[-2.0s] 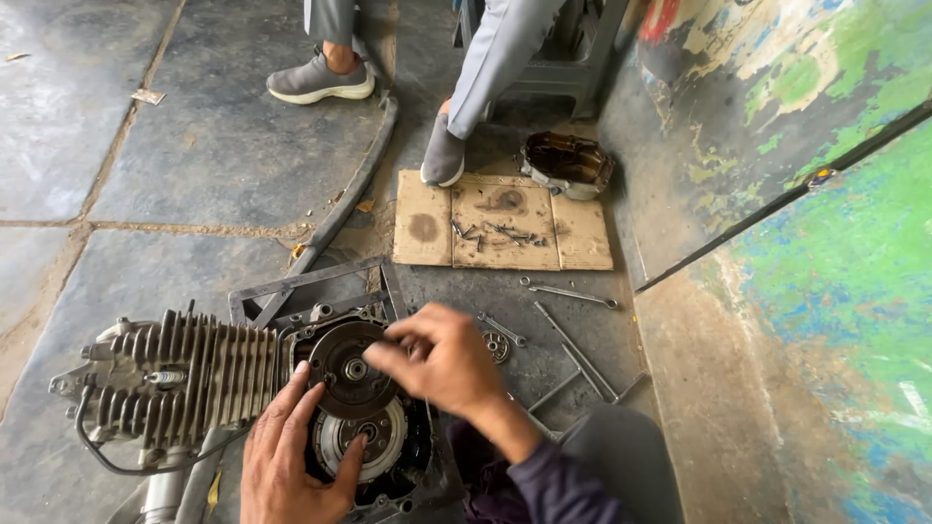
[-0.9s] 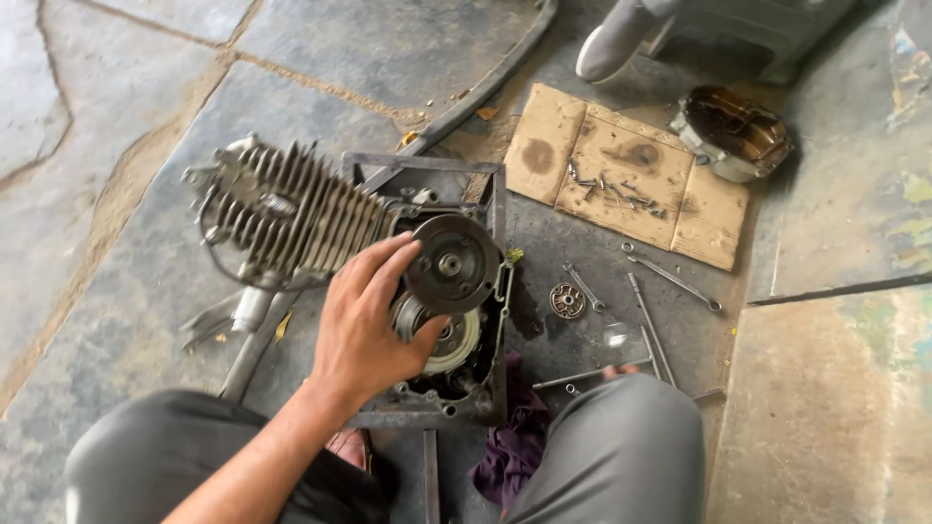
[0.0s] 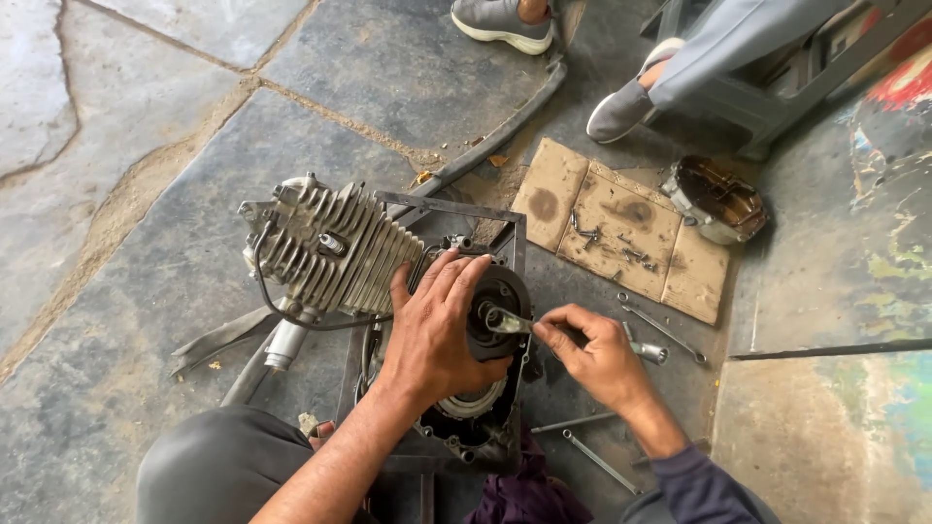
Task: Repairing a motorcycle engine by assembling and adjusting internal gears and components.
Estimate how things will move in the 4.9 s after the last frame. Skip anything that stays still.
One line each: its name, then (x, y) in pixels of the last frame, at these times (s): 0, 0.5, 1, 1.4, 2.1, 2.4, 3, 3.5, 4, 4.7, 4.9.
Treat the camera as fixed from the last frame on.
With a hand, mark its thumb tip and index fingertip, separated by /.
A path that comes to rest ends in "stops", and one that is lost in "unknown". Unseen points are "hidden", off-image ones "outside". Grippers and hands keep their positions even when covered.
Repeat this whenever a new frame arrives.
long ring spanner with socket end: (577, 336) (567, 350) (573, 333) (556, 371) (567, 345) (555, 389) (563, 352) (571, 325) (570, 334) (579, 325) (575, 317)
right hand: (540, 333)/(540, 331) (535, 342)/(537, 359) (540, 335)/(540, 340) (524, 344)/(530, 370) (533, 325)/(543, 352) (538, 347)/(538, 380) (533, 328)/(544, 360) (533, 318)/(535, 329) (530, 317)/(540, 336) (531, 315)/(548, 336) (528, 306)/(537, 318)

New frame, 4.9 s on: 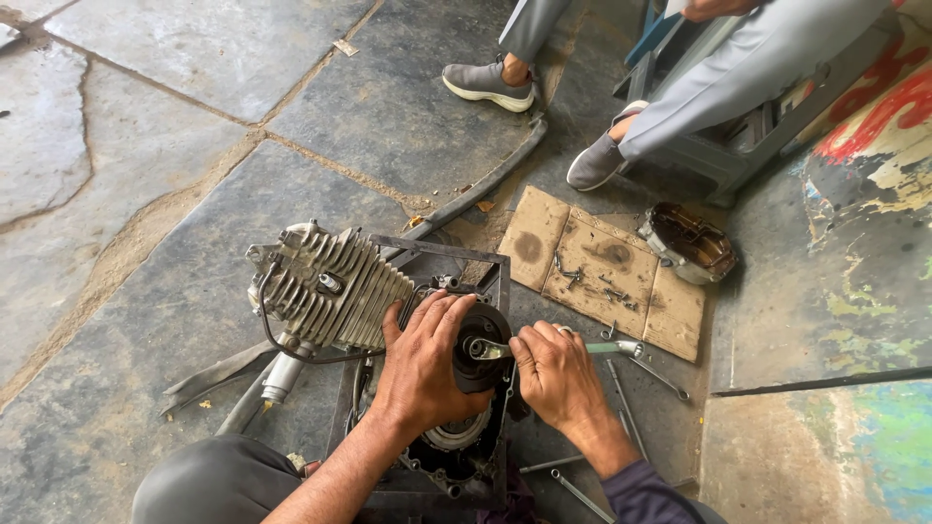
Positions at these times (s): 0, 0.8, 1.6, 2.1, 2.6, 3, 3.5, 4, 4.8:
long ring spanner with socket end: (558, 349) (523, 432) (557, 369) (535, 426) (553, 335) (552, 366) (549, 402) (556, 387) (553, 329)
right hand: (513, 339)/(522, 351) (499, 374)/(499, 405) (507, 350)/(522, 378) (514, 369)/(523, 407) (503, 337)/(523, 347) (504, 347)/(519, 376) (509, 365)/(527, 405) (504, 363)/(533, 395) (502, 344)/(536, 339)

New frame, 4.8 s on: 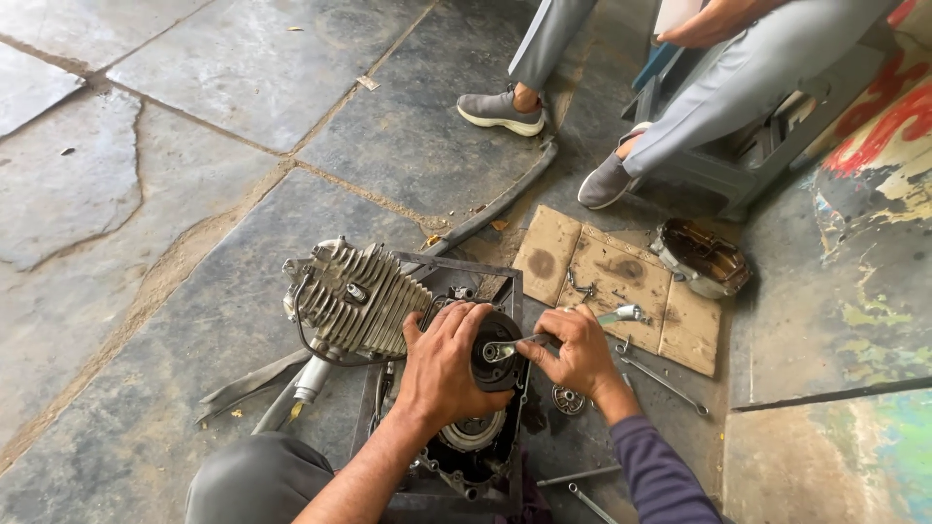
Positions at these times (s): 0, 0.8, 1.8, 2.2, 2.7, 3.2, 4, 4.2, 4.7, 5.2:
long ring spanner with socket end: (562, 332) (555, 415) (532, 437) (564, 369) (539, 429) (564, 348) (507, 437) (550, 422) (562, 423) (530, 438)
right hand: (514, 346)/(546, 343) (516, 372)/(528, 409) (513, 374)/(513, 415) (525, 364)/(533, 373) (517, 372)/(520, 409) (522, 361)/(534, 361) (506, 377)/(491, 416) (513, 378)/(518, 409) (530, 374)/(531, 400) (520, 374)/(511, 414)

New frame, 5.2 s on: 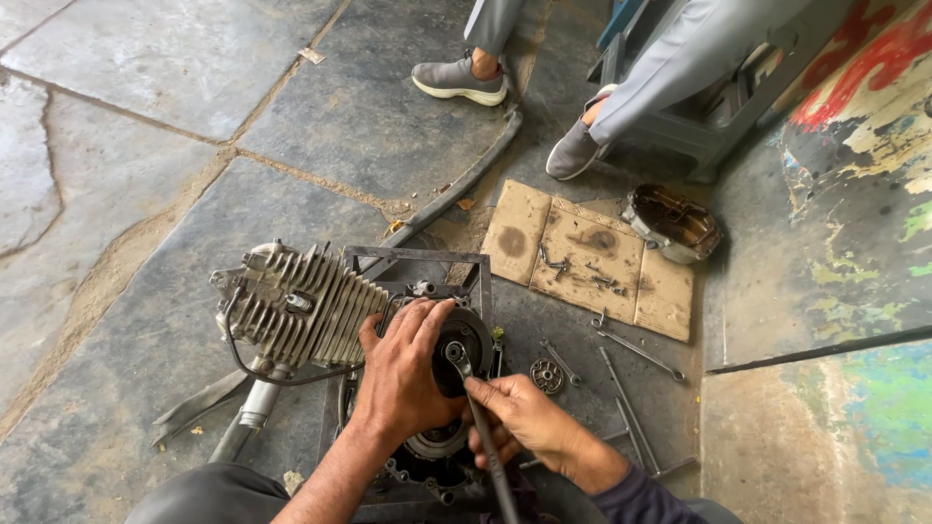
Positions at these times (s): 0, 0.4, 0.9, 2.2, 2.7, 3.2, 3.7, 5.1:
long ring spanner with socket end: (488, 444) (535, 352) (485, 444) (537, 337) (548, 437) (541, 463) (527, 509) (527, 509)
dark round metal rotor: (456, 351) (456, 352) (457, 352) (452, 354) (450, 353) (442, 358) stops
left hand: (469, 402)/(446, 300) (474, 399)/(446, 299) (464, 400)/(445, 300) (468, 402)/(443, 301) (471, 403)/(441, 296) (466, 407)/(437, 297) (457, 390)/(425, 297) (449, 379)/(424, 291)
right hand: (478, 375)/(471, 417) (489, 362)/(502, 356) (477, 373)/(468, 420) (497, 363)/(510, 356) (528, 421)/(539, 423) (518, 354)/(524, 357) (450, 368)/(448, 351) (453, 367)/(448, 350)

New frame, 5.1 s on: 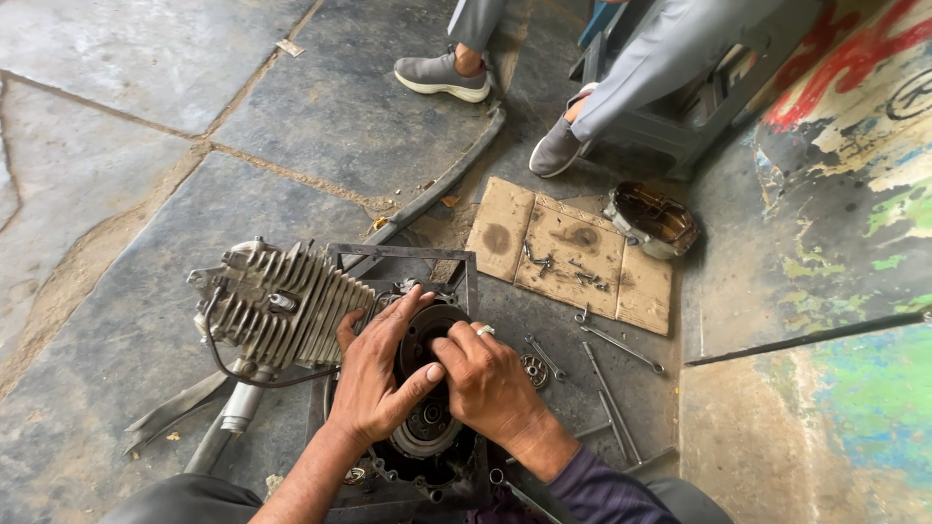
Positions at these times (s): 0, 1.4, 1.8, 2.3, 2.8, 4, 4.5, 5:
left hand: (442, 371)/(416, 284) (441, 372)/(415, 284) (442, 373)/(416, 286) (441, 372)/(417, 285) (439, 372)/(413, 285) (434, 375)/(406, 288) (414, 335)/(392, 291) (396, 336)/(393, 333)
right hand: (445, 360)/(439, 343) (448, 356)/(442, 339) (440, 352)/(450, 339) (440, 352)/(448, 342) (439, 366)/(439, 337) (437, 368)/(431, 336) (474, 334)/(470, 321) (460, 341)/(459, 333)

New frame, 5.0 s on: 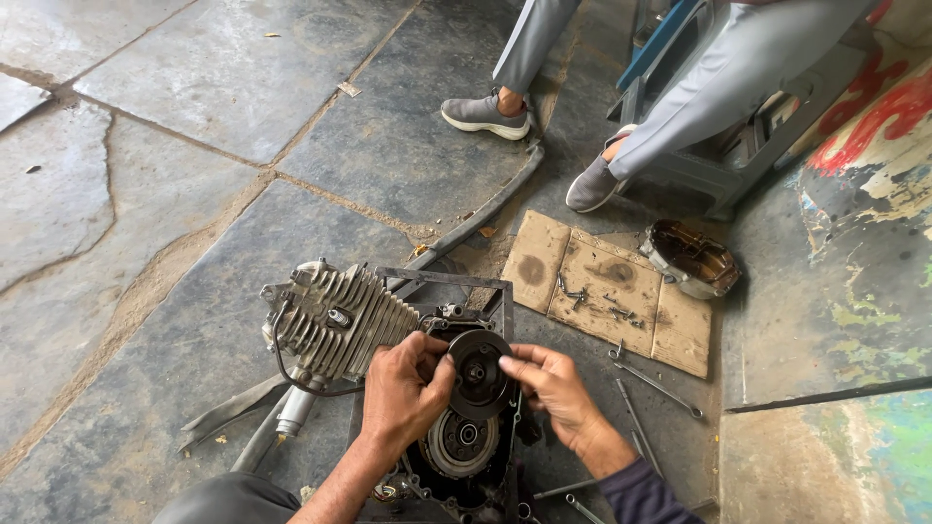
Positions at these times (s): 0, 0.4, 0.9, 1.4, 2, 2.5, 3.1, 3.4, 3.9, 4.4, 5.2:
dark round metal rotor: (478, 373) (477, 370) (478, 375) (474, 375) (475, 367) (479, 367) (485, 367) (482, 369) (484, 370) (494, 370) (616, 382)
left hand: (449, 355)/(444, 352) (453, 394)/(437, 407) (418, 360)/(416, 374) (405, 348)/(402, 370) (410, 339)/(410, 355) (402, 349)/(405, 370) (400, 347)/(405, 367) (398, 347)/(407, 365) (454, 364)/(447, 352) (468, 363)/(474, 346) (428, 341)/(432, 330)
right hand: (505, 364)/(503, 356) (511, 360)/(508, 356) (510, 352)/(502, 344) (511, 360)/(511, 368) (498, 414)/(517, 362) (478, 370)/(531, 357) (462, 386)/(524, 338) (453, 418)/(501, 323) (498, 355)/(518, 341) (531, 349)/(513, 365) (643, 369)/(618, 379)

